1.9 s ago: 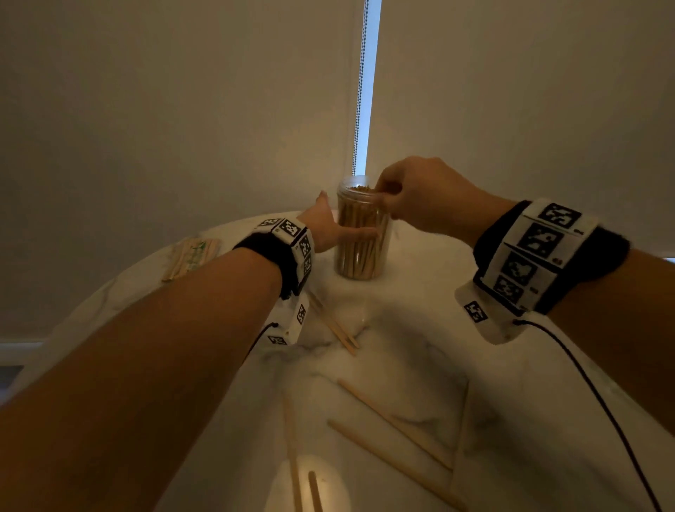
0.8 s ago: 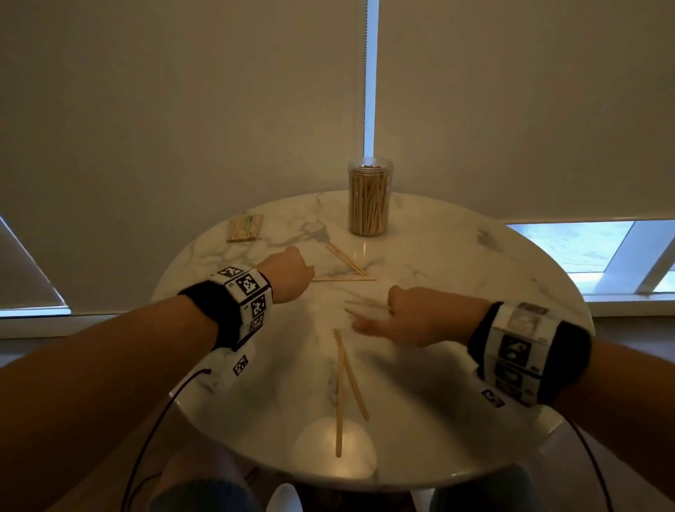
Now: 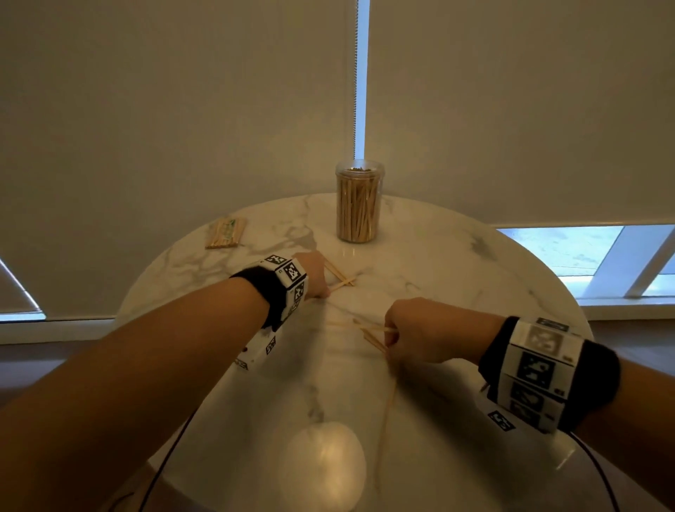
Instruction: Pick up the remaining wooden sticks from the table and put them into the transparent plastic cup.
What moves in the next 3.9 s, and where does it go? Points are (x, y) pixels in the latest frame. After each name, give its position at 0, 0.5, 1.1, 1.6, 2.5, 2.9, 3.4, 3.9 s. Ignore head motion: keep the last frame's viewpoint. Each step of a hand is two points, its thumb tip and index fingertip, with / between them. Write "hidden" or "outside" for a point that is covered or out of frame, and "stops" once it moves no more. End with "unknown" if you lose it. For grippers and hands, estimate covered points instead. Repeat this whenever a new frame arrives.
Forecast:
small bunch of wooden sticks: (336, 271) (335, 271) (331, 263) (318, 283) (314, 270) (299, 265) (319, 284) (315, 260)
pair of wooden sticks: (378, 331) (376, 308) (370, 349) (394, 308) (332, 286) hidden hidden hidden
wooden stick: (377, 343) (383, 319) hidden hidden hidden hidden hidden hidden
wooden stick: (385, 428) (385, 428) (354, 384) hidden hidden hidden hidden hidden
left hand: (330, 291)/(316, 284) (320, 241)/(306, 248) (319, 272)/(313, 265) (300, 296)/(291, 293) (318, 242)/(331, 264) (318, 225)/(319, 251) (307, 187)/(319, 245) (296, 198)/(312, 221)
right hand: (389, 354)/(397, 350) (385, 312)/(391, 316) (390, 376)/(389, 370) (391, 324)/(415, 348) (340, 300)/(331, 313) (342, 262)/(339, 282) (340, 211)/(338, 208) (315, 311)/(314, 315)

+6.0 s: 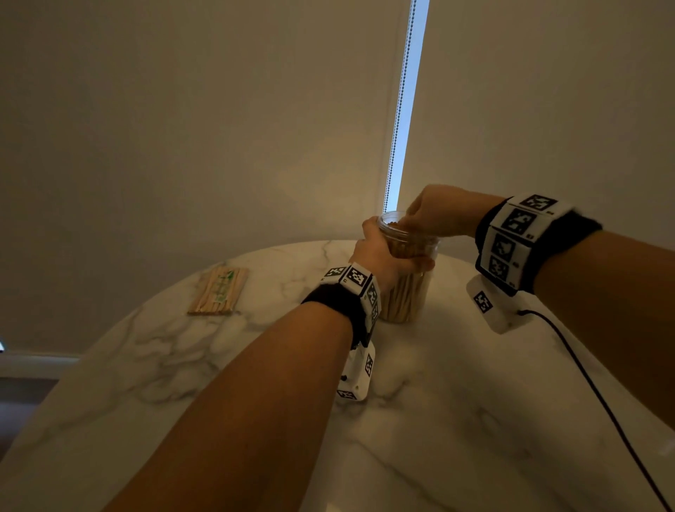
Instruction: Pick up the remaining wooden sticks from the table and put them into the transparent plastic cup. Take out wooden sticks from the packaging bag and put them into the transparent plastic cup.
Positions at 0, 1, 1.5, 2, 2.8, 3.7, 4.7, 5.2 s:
clear plastic packaging bag: (218, 290) (282, 300) (348, 268) (347, 311) (356, 255) (314, 271) (387, 366) (387, 366)
thick bundle of wooden sticks: (218, 290) (282, 300) (348, 268) (349, 312) (377, 298) (451, 280) (415, 290) (413, 277)
left hand: (431, 262)/(382, 222) (286, 281)/(282, 294) (325, 215)/(314, 221) (332, 278)/(346, 278) (341, 201)/(344, 192) (319, 244)/(318, 230) (418, 271)/(418, 280) (391, 233)/(386, 252)
right hand: (407, 221)/(413, 225) (354, 277)/(341, 263) (388, 262)/(376, 264) (375, 296)/(375, 296) (403, 295)/(370, 312) (474, 289)/(474, 322) (430, 247)/(435, 297) (439, 248)/(454, 298)

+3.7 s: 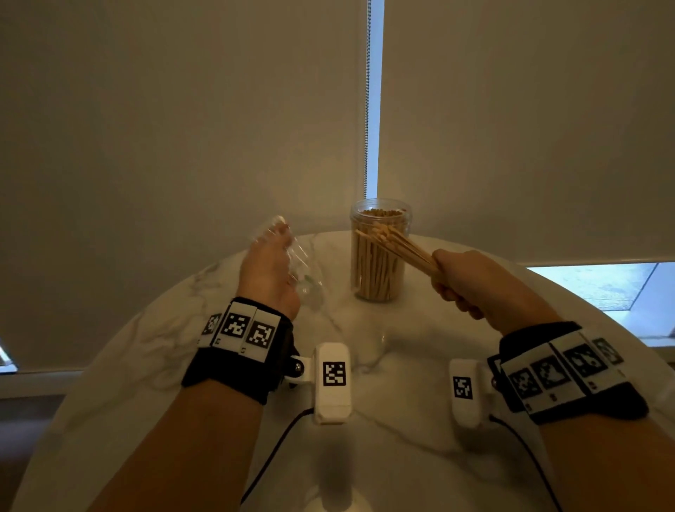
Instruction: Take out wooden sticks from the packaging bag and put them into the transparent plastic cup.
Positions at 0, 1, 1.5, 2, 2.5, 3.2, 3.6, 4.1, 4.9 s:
clear plastic packaging bag: (293, 259) (356, 329) (356, 329) (356, 329) (356, 329) (356, 329) hidden hidden hidden
thick bundle of wooden sticks: (413, 254) (379, 265) (377, 254) (383, 262) (387, 228) (406, 244) (477, 220) (407, 174) (384, 198)
left hand: (296, 235)/(295, 222) (381, 248)/(383, 256) (354, 217)/(355, 235) (375, 228)/(395, 250) (363, 218)/(371, 225) (363, 226)/(378, 244) (421, 195)/(341, 183) (415, 230)/(359, 202) (408, 232)/(355, 202)
right hand: (436, 260)/(437, 289) (390, 227)/(402, 271) (397, 226)/(415, 269) (406, 225)/(428, 265) (405, 184)/(413, 195) (449, 210)/(465, 248) (521, 200)/(524, 238) (420, 140)/(436, 172) (375, 181)/(383, 177)

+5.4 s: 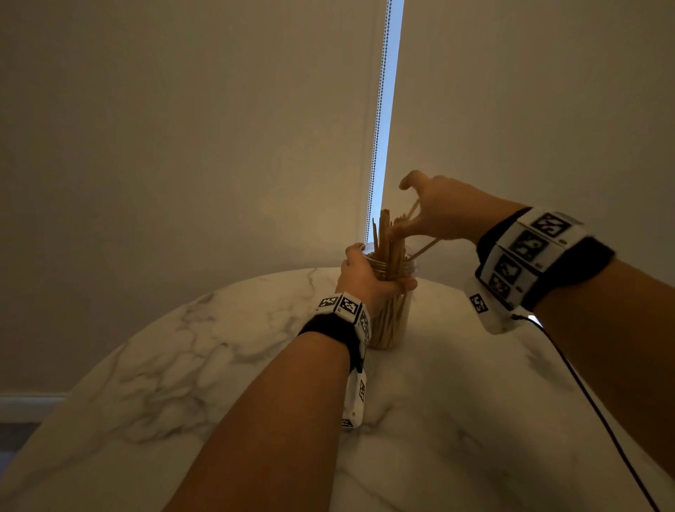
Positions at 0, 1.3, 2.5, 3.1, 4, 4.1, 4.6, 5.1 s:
thick bundle of wooden sticks: (391, 248) (391, 246) (387, 254) (385, 261) (383, 261) (383, 260) (382, 262) (383, 266)
right hand: (385, 236)/(406, 187) (418, 224)/(405, 228) (395, 231)/(395, 221) (403, 224)/(409, 219) (386, 250)/(401, 271) (386, 234)/(398, 256) (367, 239)/(359, 215) (386, 245)/(385, 247)

